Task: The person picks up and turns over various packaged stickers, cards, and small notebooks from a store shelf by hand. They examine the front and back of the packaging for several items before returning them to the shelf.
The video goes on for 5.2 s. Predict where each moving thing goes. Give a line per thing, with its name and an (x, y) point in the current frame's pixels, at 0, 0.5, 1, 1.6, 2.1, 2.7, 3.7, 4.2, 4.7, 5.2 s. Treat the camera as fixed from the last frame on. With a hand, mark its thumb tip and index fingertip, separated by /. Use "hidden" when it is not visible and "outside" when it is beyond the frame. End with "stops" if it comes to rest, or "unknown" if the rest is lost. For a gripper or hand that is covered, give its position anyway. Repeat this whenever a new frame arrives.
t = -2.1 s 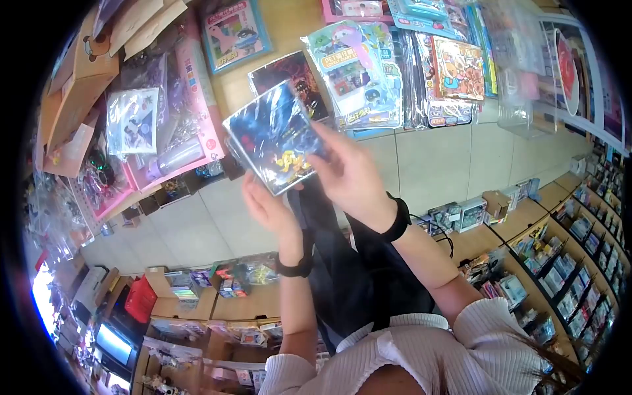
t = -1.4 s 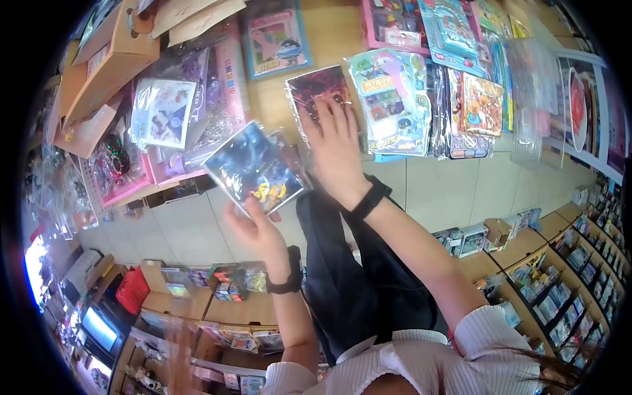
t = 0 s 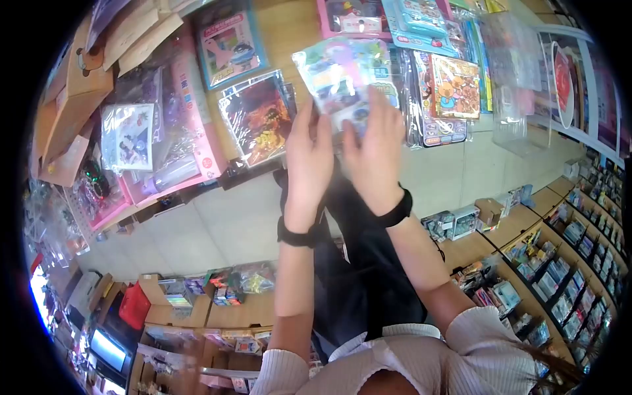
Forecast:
bunch of pastel sticker packs with purple dinosaur: (344, 81) (288, 123) (315, 119) (283, 142) (297, 132) (279, 133) (254, 131) hidden hidden hidden
blue shop-shaped sticker pack: hidden (370, 109) (361, 120) (465, 100) (457, 87) stops
teal PET stamp sticker pack: hidden (367, 67) (367, 67) (367, 67) (364, 90) (349, 106) (251, 114) (248, 99) (280, 26) (277, 26)
left hand: (323, 117)/(312, 99) (282, 142)/(269, 118) (300, 128)/(300, 108) (267, 158)/(258, 132) (293, 152)/(264, 129) (278, 155)/(264, 139) (262, 131)/(227, 112) (256, 116)/(228, 91) (225, 49)/(205, 37) (240, 49)/(214, 29)
right hand: (347, 127)/(365, 90) (362, 140)/(390, 108) (380, 137)/(396, 106) (480, 121)/(499, 113) (353, 132)/(378, 91) (336, 151)/(369, 102) (289, 124)/(288, 88) (288, 121)/(298, 95) (293, 34)/(305, 27) (301, 52)/(302, 47)

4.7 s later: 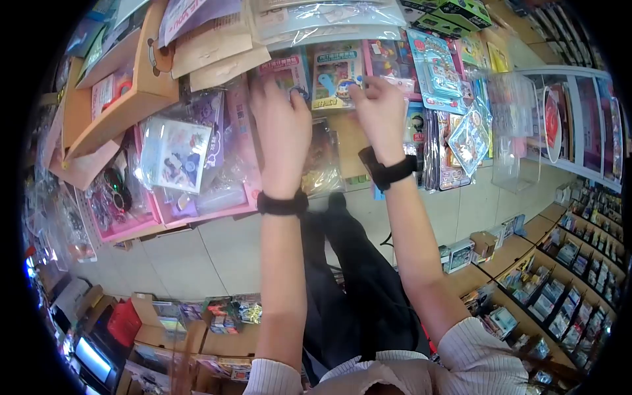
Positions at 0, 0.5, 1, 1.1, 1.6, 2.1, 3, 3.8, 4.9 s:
dark red card pack with fiery artwork: (316, 158) (316, 158) (316, 158) (316, 158) (323, 155) (321, 157) (321, 158) (321, 155) (334, 175)
blue shop-shaped sticker pack: (470, 141) (470, 141) (470, 141) (470, 141) (470, 141) (470, 141) (470, 141) (470, 141) (385, 166)
left hand: (294, 91)/(274, 74) (299, 92)/(276, 65) (298, 92)/(274, 69) (300, 91)/(277, 67) (295, 99)/(275, 78) (304, 177)/(284, 160) (299, 176)/(280, 156) (301, 161)/(280, 154) (323, 190)/(315, 177)
right hand: (352, 89)/(358, 83) (353, 105)/(353, 100) (336, 133)/(336, 123) (337, 131)/(337, 120) (346, 172)/(344, 144) (346, 191)/(348, 164) (343, 186)/(351, 158) (346, 186)/(349, 162) (394, 206)/(383, 195)

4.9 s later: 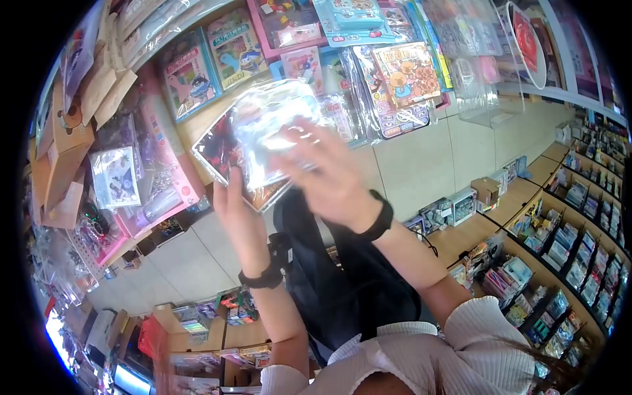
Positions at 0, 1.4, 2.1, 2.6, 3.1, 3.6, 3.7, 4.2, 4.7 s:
blue shop-shaped sticker pack: (276, 128) (256, 129) (260, 129) (259, 123) stops
small orange cartoon notebook: (407, 73) (407, 73) (406, 73) (402, 69) (282, 125) (242, 127) stops
white and pale blue illustrated sticker packs: (116, 177) (116, 177) (116, 177) (116, 177) (116, 177) (116, 177) (116, 177) (116, 177) (108, 192)
left hand: (230, 172)/(227, 159) (246, 146)/(221, 131) (278, 154)/(238, 127) (275, 158)/(238, 129) (266, 166)/(231, 138) (252, 159)/(225, 137) (244, 157)/(222, 138) (189, 204)/(157, 190) (116, 213)/(109, 207)
right hand: (304, 170)/(279, 162) (295, 185)/(291, 151) (396, 111)/(413, 77) (382, 97)/(416, 67) (273, 175)/(306, 115) (235, 155)/(263, 113) (236, 156)/(263, 116) (140, 187)/(138, 155) (127, 204)/(109, 170)

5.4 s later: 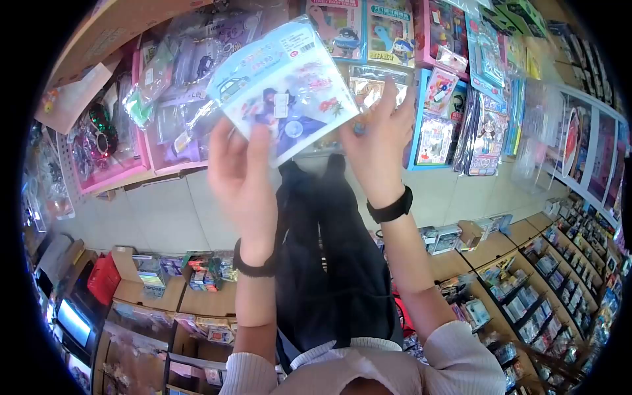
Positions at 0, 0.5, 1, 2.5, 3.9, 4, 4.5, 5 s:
small orange cartoon notebook: (378, 103) (408, 117) (449, 149) (393, 119) (380, 113) (386, 114) stops
white and pale blue illustrated sticker packs: (283, 94) (294, 101) (377, 105) (382, 82) stops
left hand: (259, 129)/(242, 108) (271, 134)/(255, 113) (368, 119)/(339, 85) (362, 146)/(361, 111) (337, 153)/(337, 125) (344, 153)/(342, 126) (419, 170)/(427, 151) (568, 295)/(598, 308)
right hand: (346, 119)/(395, 79) (379, 128)/(438, 94) (444, 155)/(475, 138) (370, 134)/(414, 102) (359, 130)/(391, 108) (372, 141)/(401, 116) (433, 157)/(454, 137) (487, 190)/(492, 183)

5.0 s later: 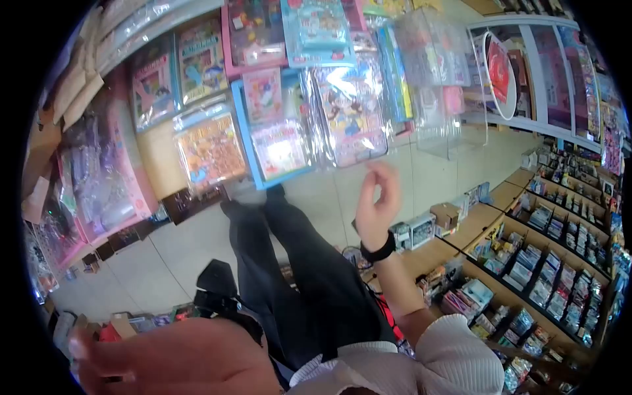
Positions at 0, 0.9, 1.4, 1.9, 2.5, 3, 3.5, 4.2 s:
light blue toy blister pack: (318, 28) (316, 21) (273, 50) (175, 171) (180, 77) (195, 72) stops
right hand: (371, 175)/(370, 164) (301, 45)/(350, 19) (251, 114)/(300, 58) (178, 217)/(186, 172) (161, 93)/(182, 59) (198, 123)/(226, 81) (363, 152)/(364, 141) (376, 154)/(385, 140)

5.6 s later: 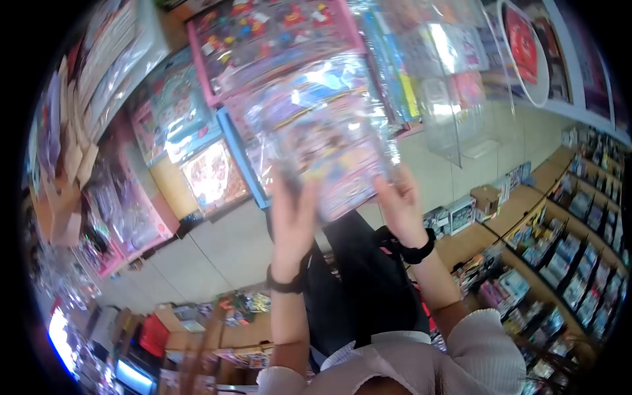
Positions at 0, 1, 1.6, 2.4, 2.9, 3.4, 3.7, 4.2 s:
stack of purple anime girl sticker books: (329, 150) (374, 112) (376, 107) (372, 106) (343, 112) stops
green sticker pack with red label: hidden (296, 113) (306, 115) (323, 116) (206, 218) (163, 188) (170, 200) (170, 200)
small white and lilac square pack: (272, 165) (272, 165) (272, 165) (267, 156) (267, 157) (267, 157) (273, 150) (277, 160)
left hand: (307, 183)/(280, 154) (314, 151)/(294, 126) (314, 124)/(280, 113) (314, 118)/(304, 122) (180, 217)/(183, 211) (187, 189)/(157, 184) (297, 193)/(287, 154) (299, 188)/(281, 164)
right hand: (376, 179)/(375, 155) (407, 160)/(394, 142) (413, 154)/(394, 141) (408, 158)/(392, 138) (375, 156)/(378, 138) (366, 156)/(393, 128) (353, 175)/(389, 129) (368, 163)/(365, 134)

